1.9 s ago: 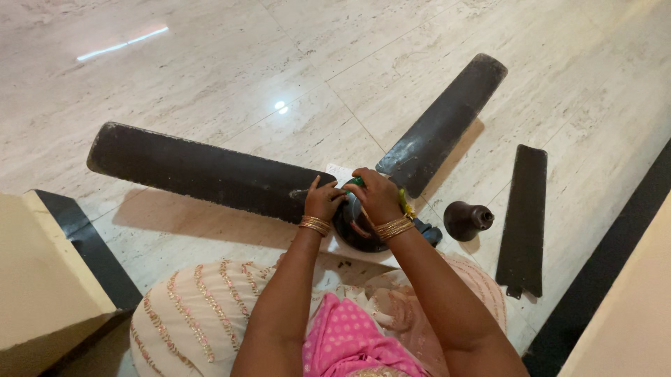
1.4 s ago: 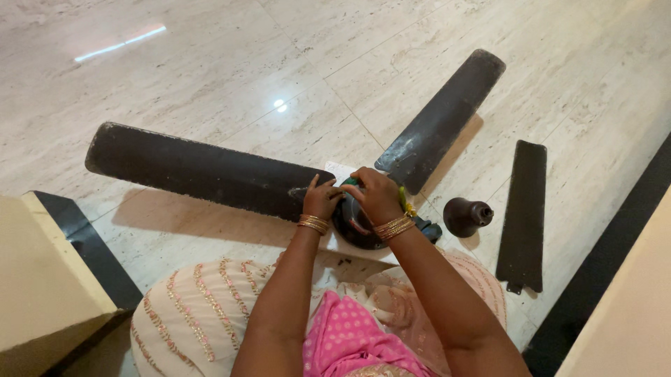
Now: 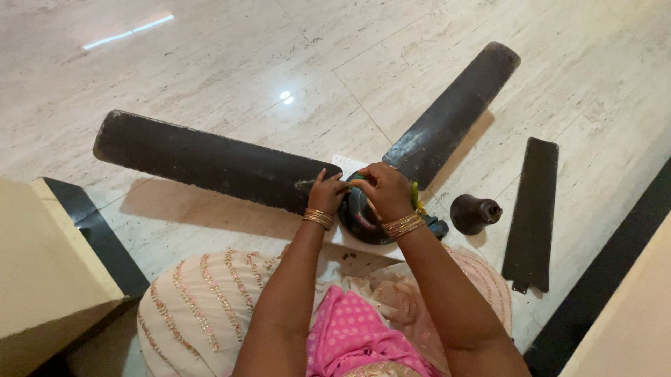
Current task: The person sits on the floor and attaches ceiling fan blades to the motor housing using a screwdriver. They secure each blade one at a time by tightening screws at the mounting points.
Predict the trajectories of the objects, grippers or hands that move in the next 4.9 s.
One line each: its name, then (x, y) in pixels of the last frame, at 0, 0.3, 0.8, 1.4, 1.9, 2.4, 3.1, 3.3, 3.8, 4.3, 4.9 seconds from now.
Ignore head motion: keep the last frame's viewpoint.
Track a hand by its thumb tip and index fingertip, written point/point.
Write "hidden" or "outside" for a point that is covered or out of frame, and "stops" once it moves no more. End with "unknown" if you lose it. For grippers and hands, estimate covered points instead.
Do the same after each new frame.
right hand: (353, 183)/(361, 175) (352, 185)/(353, 177) (354, 186)/(361, 176) (352, 189)/(362, 163) (354, 189)/(354, 177) (355, 186)/(368, 178) (362, 194)/(360, 180) (363, 192)/(361, 178) (356, 188)/(352, 169) (357, 173)/(363, 165) (361, 177)/(362, 170)

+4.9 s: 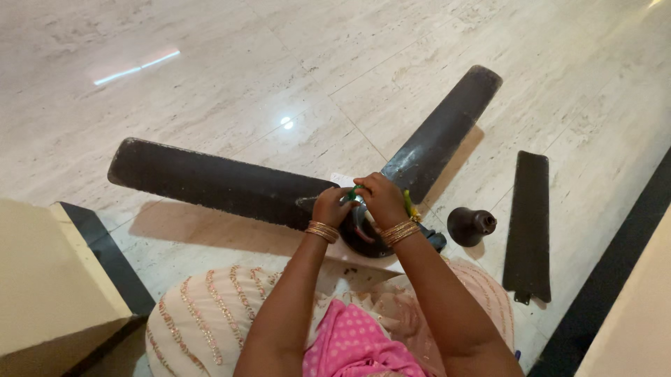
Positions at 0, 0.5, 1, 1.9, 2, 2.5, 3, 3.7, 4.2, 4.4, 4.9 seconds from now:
right hand: (356, 190)/(356, 183) (356, 196)/(357, 189) (356, 197)/(359, 190) (360, 196)/(366, 191) (360, 197)/(366, 192) (357, 200)/(366, 191) (361, 199)/(360, 189) (357, 197)/(366, 186) (360, 195)/(358, 183) stops

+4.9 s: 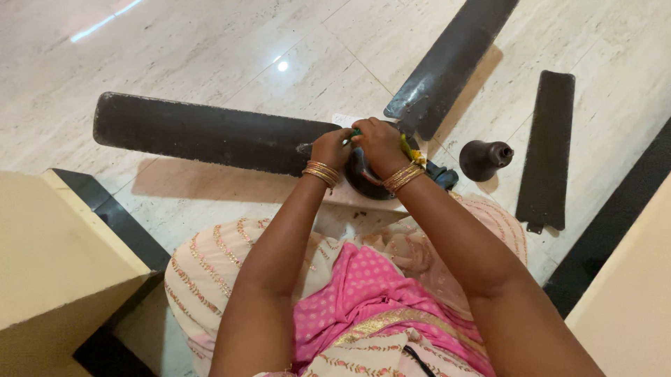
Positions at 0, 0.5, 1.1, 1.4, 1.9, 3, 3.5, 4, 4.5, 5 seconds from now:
green-handled screwdriver: (351, 135) (359, 140) (393, 170) (373, 181) (334, 170) (317, 164) (316, 152) (326, 167) (340, 170) (353, 173)
black bell-shaped fan canopy: (483, 159) (483, 159) (483, 159) (483, 159) (483, 159) (483, 159) (483, 159) (483, 159) (489, 164) (503, 192)
left hand: (357, 140)/(354, 132) (356, 147)/(358, 134) (360, 178)/(361, 165) (366, 191)/(367, 176) (340, 175)/(323, 161) (325, 166)/(321, 169) (327, 156)/(321, 152) (336, 169)/(321, 154) (348, 177)/(336, 158) (360, 179)/(352, 174)
right hand: (353, 138)/(354, 127) (358, 145)/(359, 135) (425, 167)/(421, 163) (401, 172)/(399, 166) (417, 156)/(417, 150) (404, 152)/(404, 139) (408, 164)/(411, 150) (412, 168)/(416, 159) (481, 166)/(499, 150) (509, 186)/(513, 181)

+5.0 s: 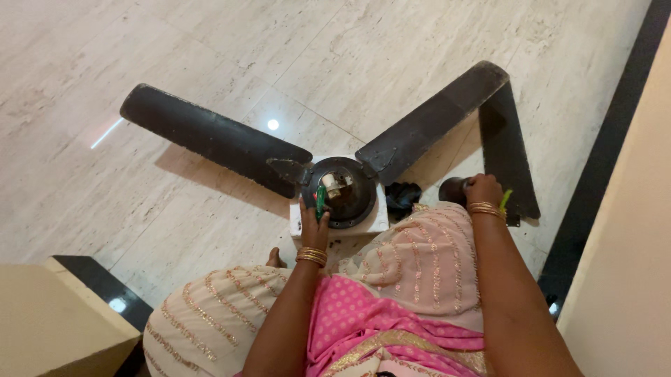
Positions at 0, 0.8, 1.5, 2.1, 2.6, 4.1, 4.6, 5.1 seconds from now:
green-handled screwdriver: (320, 208) (327, 210) (318, 198) (328, 202) (334, 202) (293, 186) (293, 183) (276, 186)
black ceiling fan with two blades: (339, 192) (335, 190) (330, 182) (335, 178) (335, 178) (325, 161) (325, 164) (315, 168)
black bell-shaped fan canopy: (459, 193) (478, 208) (478, 208) hidden hidden hidden hidden hidden
white foam block: (339, 199) (339, 199) (339, 199) (339, 199) (339, 199) (317, 169) (320, 170) (313, 176)
left hand: (327, 213)/(319, 209) (335, 213)/(327, 213) (326, 204)/(320, 199) (338, 207)/(330, 205) (342, 208)/(334, 207) (301, 187)/(305, 191) (297, 187)/(303, 188) (276, 188)/(287, 190)
right hand: (468, 186)/(470, 181) (409, 173)/(406, 152) (395, 175)/(386, 161) (480, 156)/(491, 149) (491, 169)/(488, 170) (498, 178)/(488, 184) (502, 212)/(498, 217) (487, 246)/(483, 253)

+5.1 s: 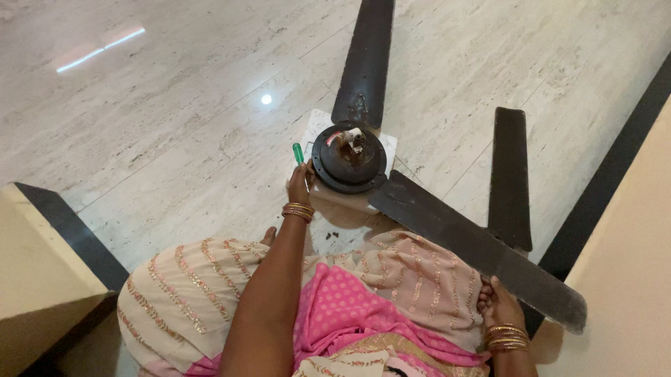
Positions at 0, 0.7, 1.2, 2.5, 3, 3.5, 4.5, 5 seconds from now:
green-handled screwdriver: (301, 162) (295, 164) (299, 164) (308, 170) (317, 173) (320, 175) (329, 187) (331, 191)
white foam block: (344, 162) (354, 160) (354, 166) (351, 157) (358, 155) (358, 163) stops
left hand: (301, 164)/(310, 169) (300, 164)/(304, 164) (304, 168)/(307, 168) (312, 174)/(301, 163) (322, 176)/(309, 165) (328, 182)/(324, 177) (334, 192)/(327, 183) (338, 198)/(335, 190)
right hand: (494, 277)/(487, 282) (378, 192)/(397, 159) (350, 169)/(369, 120) (341, 135)/(357, 119) (346, 132)/(364, 119) (372, 157)/(388, 136) (390, 161)/(395, 174) (352, 169)/(376, 128)

